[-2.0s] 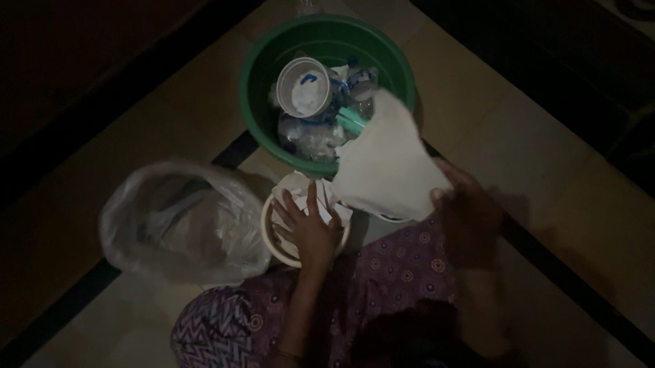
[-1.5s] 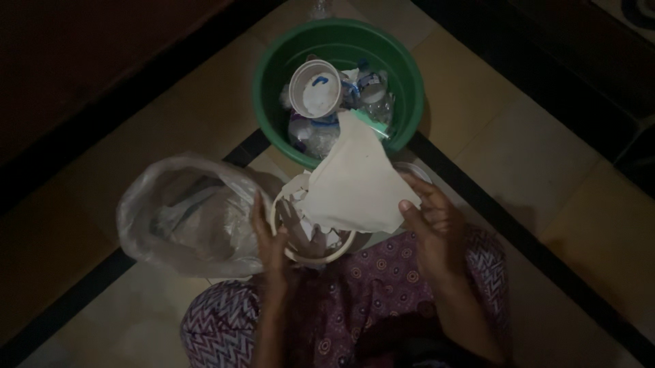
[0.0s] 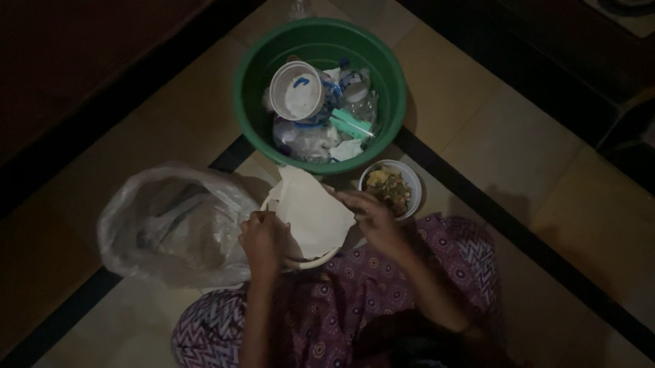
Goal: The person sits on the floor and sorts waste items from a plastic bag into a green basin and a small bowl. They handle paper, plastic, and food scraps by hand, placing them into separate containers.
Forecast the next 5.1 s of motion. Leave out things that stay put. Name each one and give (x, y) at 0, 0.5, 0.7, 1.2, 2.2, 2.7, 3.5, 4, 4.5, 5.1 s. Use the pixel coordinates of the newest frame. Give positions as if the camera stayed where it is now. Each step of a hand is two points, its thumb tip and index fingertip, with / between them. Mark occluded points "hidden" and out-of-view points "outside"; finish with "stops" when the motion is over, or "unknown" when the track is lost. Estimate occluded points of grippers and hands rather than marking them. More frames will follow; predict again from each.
large white paper piece: (310, 213) (292, 217) (290, 211) (307, 212) (295, 210) (291, 215) (289, 212) (289, 219) (285, 218) (297, 214)
cream bowl of paper scraps: (301, 226) (295, 227) (294, 224) (302, 225) (287, 222) (291, 222) (293, 226) (294, 227) (292, 226) (289, 225)
left hand: (287, 227)/(274, 216) (281, 244)/(267, 220) (287, 245)/(268, 222) (286, 246)/(273, 212) (295, 252)/(274, 217) (296, 247)/(282, 220) (314, 254)/(284, 224) (315, 253)/(284, 224) (313, 253)/(284, 224) (304, 246)/(277, 214)
right hand: (359, 222)/(339, 196) (317, 229)/(302, 208) (316, 223)/(306, 193) (323, 232)/(332, 186) (311, 241)/(322, 203) (325, 239)/(298, 184) (313, 216)/(313, 182) (312, 220)/(307, 196) (308, 219)/(303, 197) (381, 196)/(381, 180)

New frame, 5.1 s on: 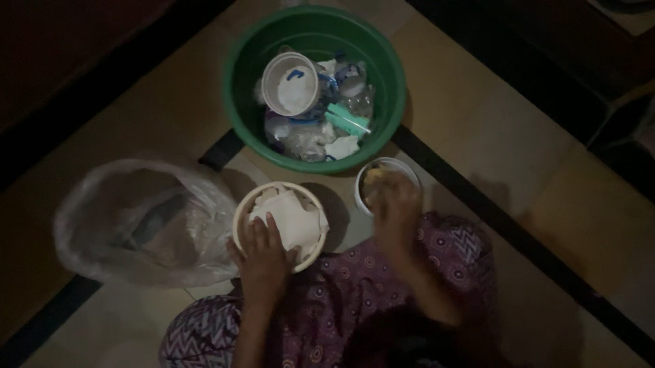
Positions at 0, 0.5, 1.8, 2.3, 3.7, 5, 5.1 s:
large white paper piece: (288, 222) (279, 215) (253, 223) stops
cream bowl of paper scraps: (279, 227) (267, 220) (257, 222) (250, 226) stops
small white tub of food scraps: (386, 186) (366, 211) (348, 214) stops
crumpled clear plastic scrap: outside outside outside outside outside (346, 98) (344, 96)
left hand: (295, 250)/(267, 217) (283, 241)/(260, 202) (270, 265)/(272, 251) (290, 191)/(287, 174) (211, 189)/(205, 180) (209, 178)/(209, 184) (192, 171)/(192, 169)
right hand: (376, 199)/(376, 182) (395, 213)/(393, 188) (336, 192)/(323, 174) (346, 118)/(367, 79) (325, 14)/outside (361, 104)/(361, 105) (352, 127)/(353, 129)

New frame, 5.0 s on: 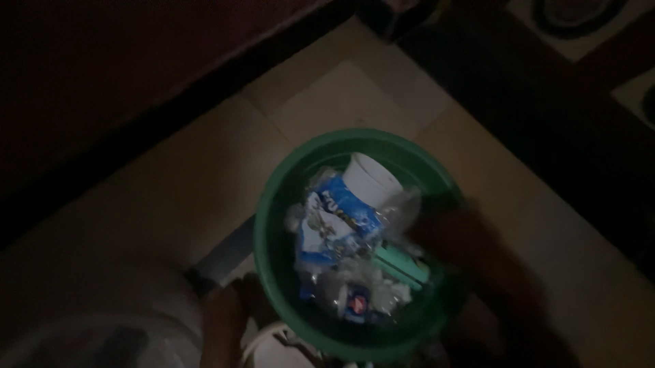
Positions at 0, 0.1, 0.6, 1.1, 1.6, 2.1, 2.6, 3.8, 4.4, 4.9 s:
large translucent plastic bag: (102, 337) (102, 337) (102, 337) (107, 360) (53, 327) (377, 212) (345, 219) (354, 220) (361, 233) (359, 236)
left hand: (245, 287)/(243, 289) (229, 288)/(228, 281) (164, 321)/(120, 320) (112, 324)/(46, 315) (95, 355)/(73, 327) (354, 324)/(374, 281) (342, 261)/(349, 231) (320, 248)/(310, 222) (318, 282)/(316, 238) (298, 330)/(294, 286)
right hand: (425, 233)/(423, 229) (411, 252)/(410, 250) (424, 293)/(422, 280) (429, 312)/(425, 298) (427, 336)/(433, 301) (440, 314)/(521, 232) (403, 286)/(395, 262) (377, 301)/(368, 232) (393, 260)/(394, 218) (365, 260)/(356, 207)

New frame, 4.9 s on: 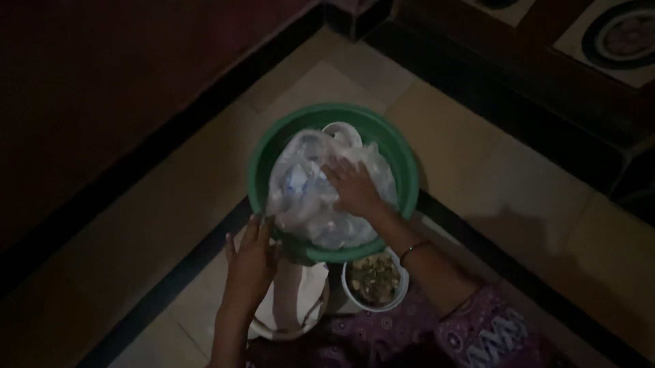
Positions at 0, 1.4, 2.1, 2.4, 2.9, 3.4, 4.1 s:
cream bowl of paper scraps: (286, 296) (279, 286) (274, 283) stops
left hand: (276, 247)/(271, 216) (241, 290)/(231, 273) (299, 331)/(304, 318) (370, 317)/(368, 288) (385, 326)/(363, 294) (297, 346)/(307, 328) (291, 353)/(304, 335)
right hand: (335, 207)/(323, 164) (399, 281)/(396, 263) (379, 298)/(375, 283) (390, 301)/(385, 295) (381, 293)/(372, 272) (358, 330)/(340, 312) (325, 315)/(325, 310)

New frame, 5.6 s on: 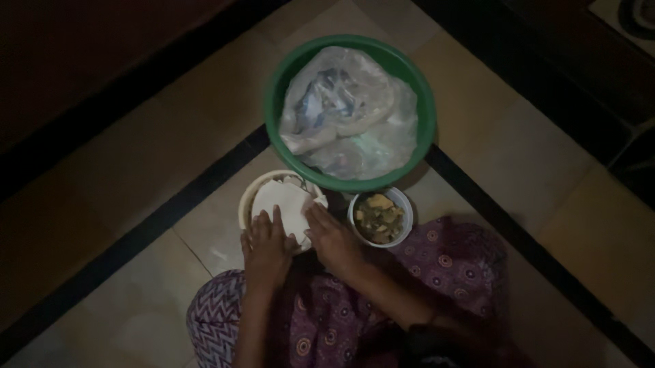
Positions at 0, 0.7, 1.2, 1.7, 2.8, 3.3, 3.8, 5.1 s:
large white paper piece: (283, 209) (277, 209) (282, 209) (292, 205) (299, 204) (300, 201) (323, 188) (323, 188)
large translucent plastic bag: (348, 112) (348, 112) (348, 112) (348, 112) (348, 112) (348, 112) (348, 112) (218, 47)
left hand: (292, 236)/(274, 207) (293, 239)/(273, 205) (294, 240)/(273, 202) (294, 240)/(272, 202) (285, 235)/(276, 207) (294, 236)/(275, 205) (284, 218)/(274, 197) (248, 136)/(227, 112)
right hand: (307, 232)/(308, 211) (303, 225)/(301, 217) (347, 198)/(347, 179) (360, 194)/(354, 180) (406, 201)/(404, 191) (384, 173)/(402, 157) (398, 171)/(426, 146) (357, 167)/(355, 152)

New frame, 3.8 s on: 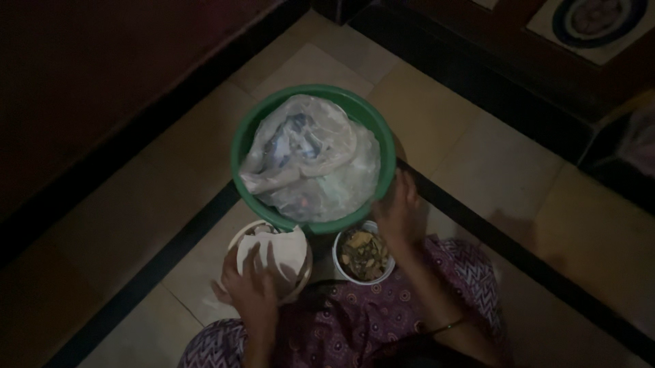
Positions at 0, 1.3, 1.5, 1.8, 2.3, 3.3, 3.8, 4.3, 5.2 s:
large translucent plastic bag: (310, 158) (184, 117) (205, 125) (277, 168) (265, 192) (297, 163) (279, 144) (283, 146) (308, 174)
left hand: (267, 266)/(255, 246) (217, 198)/(194, 180) (223, 204)/(234, 191) (259, 232)/(277, 201) (256, 192)/(234, 165) (225, 195)/(180, 164) (179, 157)/(170, 152) (193, 157)/(194, 139) (301, 194)/(302, 187)
right hand: (373, 202)/(395, 176) (330, 207)/(326, 193) (363, 190)/(369, 171) (323, 194)/(310, 183) (279, 239)/(260, 204) (325, 88)/(314, 98) (394, 101)/(388, 99) (346, 183)/(344, 172) (311, 194)/(305, 161)

